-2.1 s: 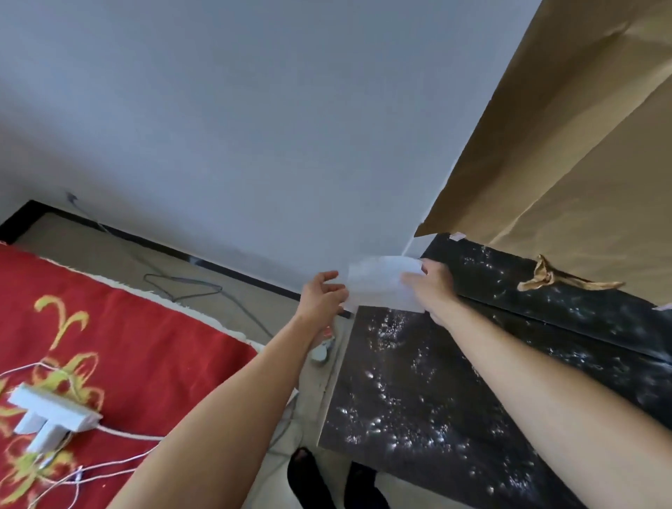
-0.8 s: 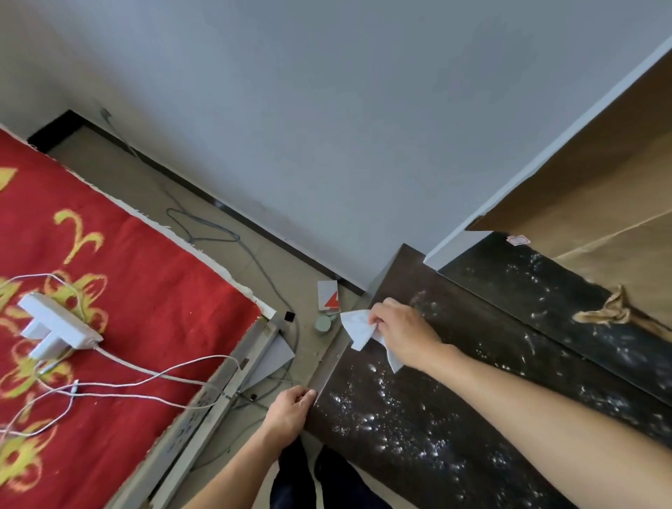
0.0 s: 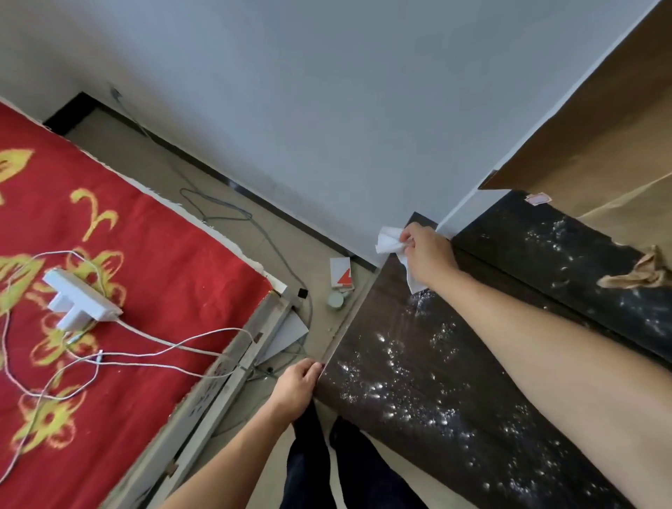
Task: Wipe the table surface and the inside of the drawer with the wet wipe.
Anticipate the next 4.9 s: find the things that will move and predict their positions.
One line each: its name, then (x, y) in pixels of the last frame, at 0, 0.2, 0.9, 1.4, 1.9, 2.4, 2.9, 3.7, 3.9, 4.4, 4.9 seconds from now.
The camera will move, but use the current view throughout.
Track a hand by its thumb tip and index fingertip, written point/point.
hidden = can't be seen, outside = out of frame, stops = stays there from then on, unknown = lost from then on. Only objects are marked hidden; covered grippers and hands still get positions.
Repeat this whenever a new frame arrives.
white wet wipe: (397, 248) (347, 330) (344, 364) (333, 421) (367, 451) (452, 257) (453, 261) (438, 269) (415, 279) (430, 267) (414, 330)
left hand: (319, 363)/(324, 378) (316, 374)/(327, 373) (269, 390)/(282, 385) (341, 288)/(335, 295) (372, 300)/(363, 304) (364, 296)/(364, 304) (361, 297)/(365, 307) (364, 295)/(366, 310) (363, 296)/(367, 307) (363, 296)/(366, 312) (363, 296)/(365, 316)
right hand: (411, 244)/(405, 238) (359, 335)/(355, 329) (364, 363)/(347, 367) (352, 432)/(338, 430) (345, 485)/(341, 473) (476, 263)/(463, 251) (466, 281)/(456, 266) (457, 269)/(442, 264) (429, 287)/(418, 280) (440, 270)/(432, 266) (428, 329)/(411, 322)

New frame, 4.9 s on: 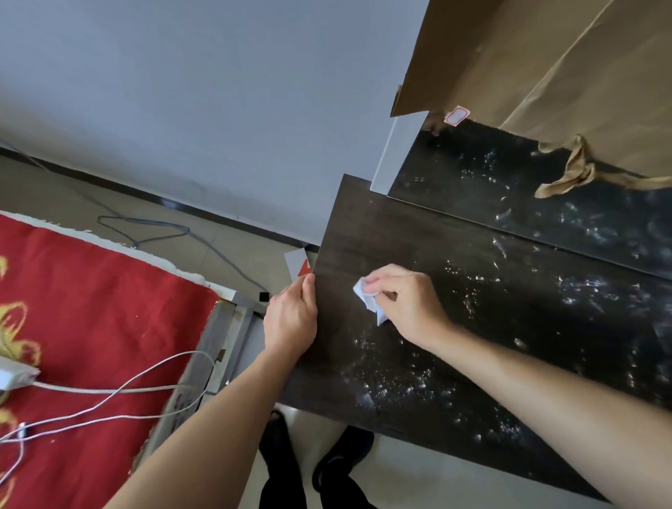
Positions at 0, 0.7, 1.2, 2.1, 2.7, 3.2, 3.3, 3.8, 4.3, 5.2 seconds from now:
white wet wipe: (370, 296) (373, 241) (352, 331) (365, 401) (385, 214) (411, 273) (419, 268) (394, 356) (395, 368) (372, 349)
left hand: (307, 274)/(316, 295) (306, 270)/(317, 288) (307, 273)/(316, 283) (310, 301)/(306, 306) (313, 303)/(304, 317) (315, 304)/(305, 319) (314, 303)/(306, 319) (315, 303)/(305, 318) (316, 303)/(306, 320) (304, 331)/(294, 344)
right hand: (384, 291)/(364, 288) (387, 233)/(368, 233) (364, 328)/(348, 322) (383, 400)/(370, 410) (404, 240)/(377, 227) (420, 271)/(412, 273) (433, 263)/(419, 246) (411, 349)/(393, 346) (413, 363)/(393, 354) (390, 351)/(376, 343)

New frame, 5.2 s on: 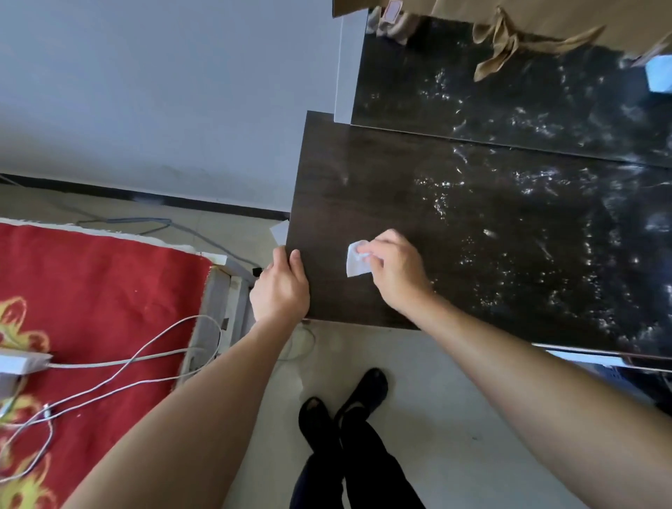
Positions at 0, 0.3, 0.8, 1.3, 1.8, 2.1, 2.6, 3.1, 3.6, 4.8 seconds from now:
white wet wipe: (358, 259) (380, 365) (439, 150) (472, 147) (453, 169) (437, 224) (416, 221) (409, 196) (425, 252) (462, 222)
left hand: (294, 250)/(287, 266) (295, 253)/(283, 251) (363, 248)/(351, 221) (362, 250)/(348, 227) (363, 250)/(350, 225) (362, 252)/(350, 226) (363, 251)/(349, 226) (361, 253)/(348, 226) (361, 250)/(351, 224) (388, 274)/(372, 257)
right hand: (374, 256)/(361, 254) (394, 354)/(374, 353) (459, 156)/(440, 147) (488, 160)/(470, 149) (471, 167)/(457, 168) (451, 226)/(436, 229) (422, 221)/(417, 225) (425, 200)/(415, 208) (439, 256)/(420, 253) (475, 223)/(457, 225)

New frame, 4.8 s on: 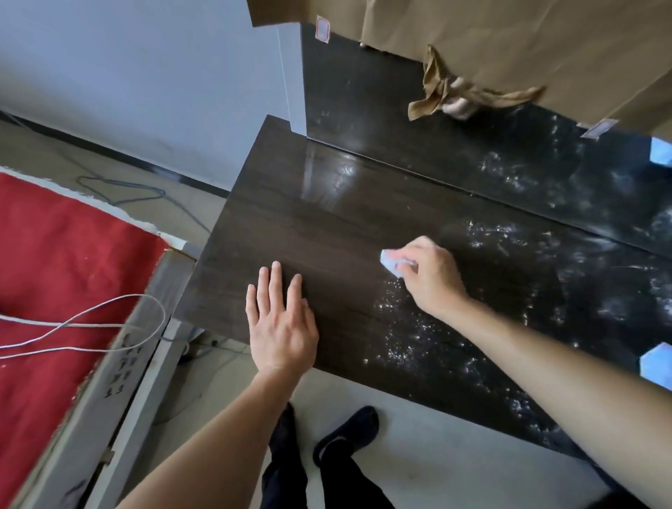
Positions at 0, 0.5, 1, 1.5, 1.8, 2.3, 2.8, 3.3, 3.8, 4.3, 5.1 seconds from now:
white wet wipe: (394, 262) (386, 284) (407, 315) (389, 376) (406, 259) (386, 294) (383, 441) (536, 291) (509, 211) (500, 211) (487, 208)
left hand: (299, 300)/(292, 279) (300, 298)/(290, 277) (300, 300)/(291, 277) (299, 299)/(292, 277) (300, 298)/(293, 278) (300, 299)/(292, 278) (300, 302)/(295, 279) (360, 325)/(354, 297) stops
right hand: (406, 266)/(388, 263) (396, 284)/(392, 290) (415, 316)/(409, 319) (402, 379)/(383, 376) (425, 263)/(401, 256) (403, 296)/(386, 300) (401, 440)/(375, 435) (528, 290)/(533, 272) (510, 218)/(509, 211) (510, 221)/(498, 203) (500, 211)/(488, 210)

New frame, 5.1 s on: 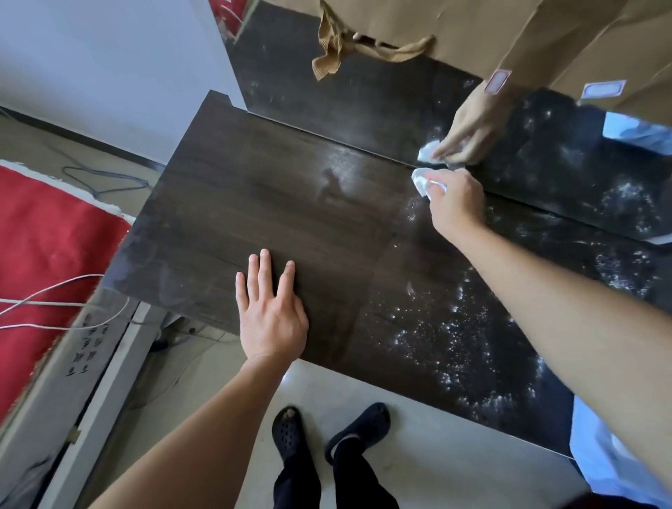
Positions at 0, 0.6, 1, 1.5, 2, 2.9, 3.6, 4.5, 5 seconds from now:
white wet wipe: (424, 183) (401, 178) (414, 246) (384, 307) (359, 329) (498, 279) (486, 206) (451, 219) (451, 241)
left hand: (288, 293)/(285, 266) (288, 292)/(284, 265) (287, 292)/(283, 265) (286, 295)/(283, 265) (287, 294)/(284, 265) (339, 316)/(341, 292) (346, 315)/(340, 286) stops
right hand: (436, 186)/(426, 185) (408, 185)/(402, 184) (429, 252)/(412, 247) (397, 312)/(380, 309) (375, 338)/(354, 331) (496, 271)/(504, 262) (496, 210)/(495, 211) (462, 226)/(451, 222) (466, 248)/(455, 242)

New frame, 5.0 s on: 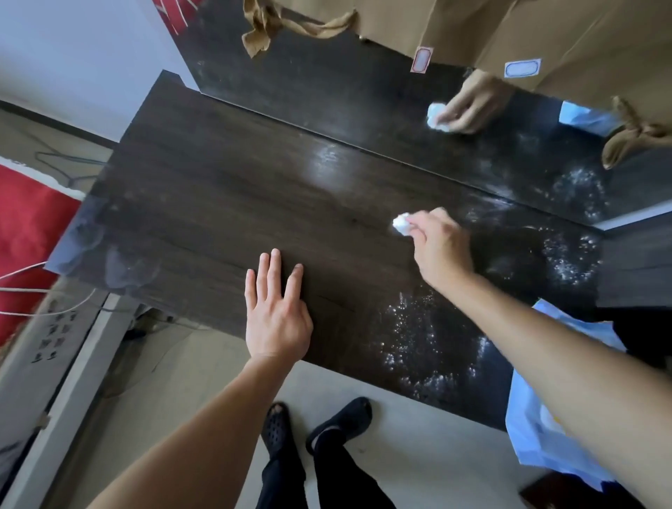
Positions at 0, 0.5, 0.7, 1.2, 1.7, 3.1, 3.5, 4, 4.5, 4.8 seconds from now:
white wet wipe: (403, 225) (397, 267) (359, 381) (337, 377) (321, 349) (458, 202) (464, 224) (454, 205) (452, 224) (432, 339)
left hand: (292, 298)/(292, 268) (294, 298)/(293, 270) (293, 299)/(293, 271) (292, 302)/(294, 273) (271, 306)/(291, 272) (355, 322)/(353, 290) stops
right hand: (418, 232)/(407, 225) (412, 279)/(399, 265) (370, 390)/(352, 381) (351, 388)/(328, 376) (339, 356)/(320, 340) (475, 203)/(466, 199) (483, 230)/(469, 223) (471, 213)/(455, 206) (469, 230)/(454, 222) (454, 333)/(427, 331)

